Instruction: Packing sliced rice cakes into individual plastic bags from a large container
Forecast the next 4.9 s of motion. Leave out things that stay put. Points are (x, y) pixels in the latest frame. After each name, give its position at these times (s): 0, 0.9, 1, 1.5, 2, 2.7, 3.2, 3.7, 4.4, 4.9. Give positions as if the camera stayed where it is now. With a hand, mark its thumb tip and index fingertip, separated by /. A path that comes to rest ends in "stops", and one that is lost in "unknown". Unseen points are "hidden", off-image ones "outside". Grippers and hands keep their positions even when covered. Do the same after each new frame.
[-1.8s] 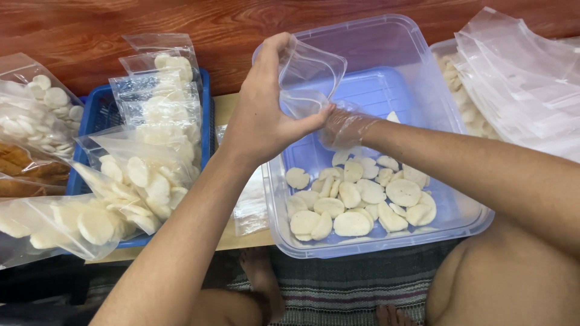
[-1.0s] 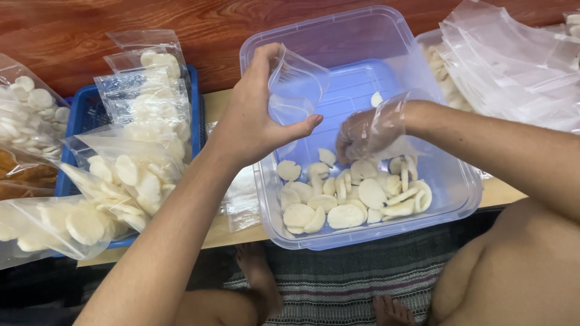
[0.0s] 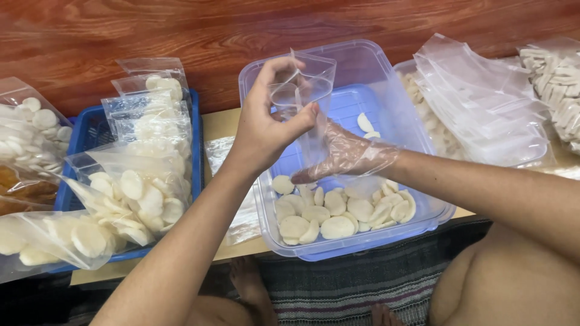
clear zip bag: (306, 101) (299, 115) (298, 115) (300, 123) (302, 124) (308, 123) (297, 124) (289, 121) (309, 134) (304, 130)
white oval rice cake slice: hidden hidden hidden hidden (349, 139) hidden hidden hidden hidden (300, 171)
white oval rice cake slice: hidden hidden hidden hidden hidden hidden hidden hidden (317, 69) (306, 161)
left hand: (314, 114)/(304, 67) (332, 123)/(283, 56) (334, 124)/(286, 64) (339, 123)/(288, 92) (343, 125)/(284, 93) (354, 129)/(294, 89) (331, 115)/(278, 87) (326, 108)/(267, 84) (349, 125)/(283, 84) (343, 113)/(286, 82)
right hand: (300, 183)/(283, 115) (346, 227)/(326, 200) (341, 223)/(320, 199) (341, 206)/(322, 186) (354, 133)/(344, 136) (319, 76)/(314, 69) (312, 205)/(314, 181) (324, 215)/(327, 206) (332, 66)/(328, 37) (353, 33)/(323, 54)

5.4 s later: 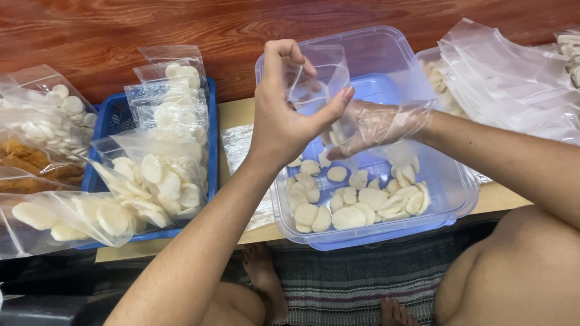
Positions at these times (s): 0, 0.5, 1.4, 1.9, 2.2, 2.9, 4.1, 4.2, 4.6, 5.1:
clear zip bag: (324, 95) (329, 83) (320, 64) (319, 71) (331, 78) (339, 90) (333, 122) (329, 118) (280, 81) (289, 87)
white oval rice cake slice: (332, 137) (333, 124) (329, 113) (323, 122) (332, 130) (340, 139) (334, 159) (329, 153) (299, 110) (304, 119)
white oval rice cake slice: (336, 139) (336, 130) (335, 126) (327, 134) (328, 140) (337, 151) (335, 170) (329, 165) (303, 121) (306, 130)
left hand: (346, 95)/(305, 60) (344, 85)/(296, 51) (312, 123)/(312, 117) (312, 131)/(312, 121) (310, 132)/(312, 128) (318, 136)/(318, 132) (319, 112)/(321, 90) (310, 105)/(306, 99) (244, 72)/(235, 73) (265, 82)/(253, 77)
right hand: (331, 161)/(336, 145) (341, 136)/(319, 116) (330, 101)/(324, 111) (330, 114)/(329, 112) (325, 120)/(315, 122) (338, 150)/(327, 139) (335, 139)/(332, 150) (334, 131)/(323, 141) (327, 135)/(322, 129) (325, 203)/(301, 199)

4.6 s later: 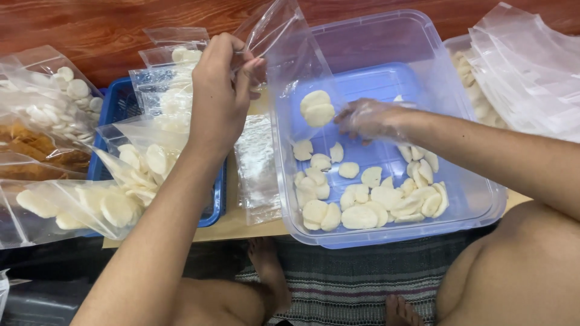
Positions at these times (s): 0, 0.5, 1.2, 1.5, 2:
clear zip bag: (297, 71) (307, 77) (342, 115) (337, 120) (341, 130)
white oval rice cake slice: (315, 102) (320, 113) (334, 146) (336, 156) (343, 156)
white oval rice cake slice: (319, 115) (322, 125) (331, 155) (336, 161) (340, 165)
white oval rice cake slice: hidden hidden hidden (343, 137) (341, 106)
left hand: (260, 58)/(250, 59) (282, 71)/(269, 65) (326, 100)/(320, 97) (325, 106)/(324, 106) (323, 122)/(317, 119)
right hand: (340, 130)/(334, 123) (333, 200)/(309, 194) (348, 202)/(345, 196) (350, 144)/(347, 129) (348, 97)/(340, 93)

